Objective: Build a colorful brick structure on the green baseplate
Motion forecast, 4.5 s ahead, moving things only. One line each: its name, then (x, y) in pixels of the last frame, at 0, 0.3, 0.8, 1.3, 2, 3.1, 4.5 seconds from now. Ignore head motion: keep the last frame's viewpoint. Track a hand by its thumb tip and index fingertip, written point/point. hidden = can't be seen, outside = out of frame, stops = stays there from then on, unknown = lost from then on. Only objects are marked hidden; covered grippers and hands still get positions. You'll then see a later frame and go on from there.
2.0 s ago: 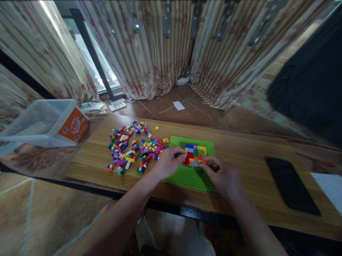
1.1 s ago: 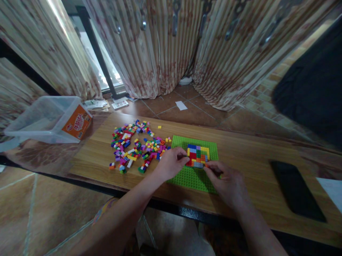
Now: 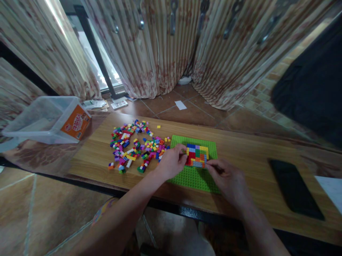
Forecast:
green and white brick piece: (141, 169) (141, 169) (141, 169) (141, 169) (141, 169) (141, 169) (180, 163)
left hand: (184, 156)/(188, 153) (185, 159)/(188, 155) (186, 160)/(188, 162) (187, 158)/(187, 159) (187, 158)/(186, 159) (142, 177)/(139, 169) (187, 166)/(187, 164)
right hand: (207, 165)/(205, 167) (213, 162)/(211, 163) (215, 160)/(213, 160) (205, 163)/(205, 164) (204, 163)/(205, 165) (206, 162)/(207, 165) (188, 160)/(185, 167)

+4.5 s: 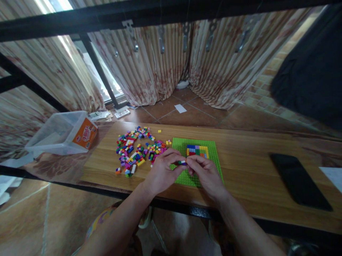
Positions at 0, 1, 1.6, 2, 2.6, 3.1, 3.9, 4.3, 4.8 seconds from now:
left hand: (187, 165)/(188, 164) (160, 157)/(161, 164) (159, 156)/(159, 162) (160, 156)/(162, 160) (160, 154)/(162, 152) (168, 151)/(171, 151) (185, 164)/(190, 162) (186, 165)/(189, 160) (186, 160)/(188, 157)
right hand: (187, 160)/(186, 167) (170, 164)/(167, 162) (169, 165)/(166, 166) (169, 166)/(166, 169) (170, 165)/(167, 169) (178, 167)/(174, 169) (208, 153)/(203, 152) stops

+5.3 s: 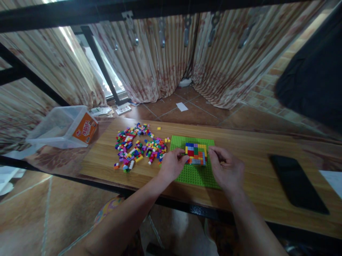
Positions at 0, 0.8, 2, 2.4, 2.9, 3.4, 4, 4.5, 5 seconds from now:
small blue brick: hidden hidden (165, 147) (193, 158) (214, 154) (207, 159) (204, 159) (204, 161) (204, 162)
left hand: (188, 157)/(186, 154) (146, 154)/(149, 152) (168, 152)/(169, 149) (196, 162)/(196, 157) (193, 157)/(193, 150) (183, 157)/(183, 151) (183, 158)/(186, 155) (186, 158)/(187, 157) (183, 156)/(187, 157)
right hand: (211, 152)/(207, 151) (202, 153)/(200, 152) (218, 147)/(217, 146) (199, 157)/(195, 158) (212, 155)/(210, 156) (207, 159)/(208, 159) (203, 156)/(205, 158) (204, 156)/(205, 159) (204, 156)/(205, 162)

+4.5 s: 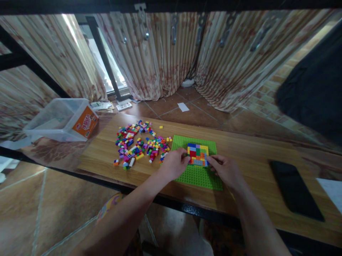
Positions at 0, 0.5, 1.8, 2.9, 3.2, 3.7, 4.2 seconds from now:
left hand: (188, 158)/(188, 157) (185, 156)/(188, 157) (194, 163)/(197, 166) (207, 164)/(207, 162) (207, 164)/(207, 162) (206, 164)/(207, 162) (189, 153)/(199, 146)
right hand: (206, 157)/(205, 160) (206, 157)/(206, 163) (210, 154)/(208, 162) (208, 161)/(204, 164) (208, 161)/(205, 164) (207, 162)/(205, 165) (219, 157)/(215, 158)

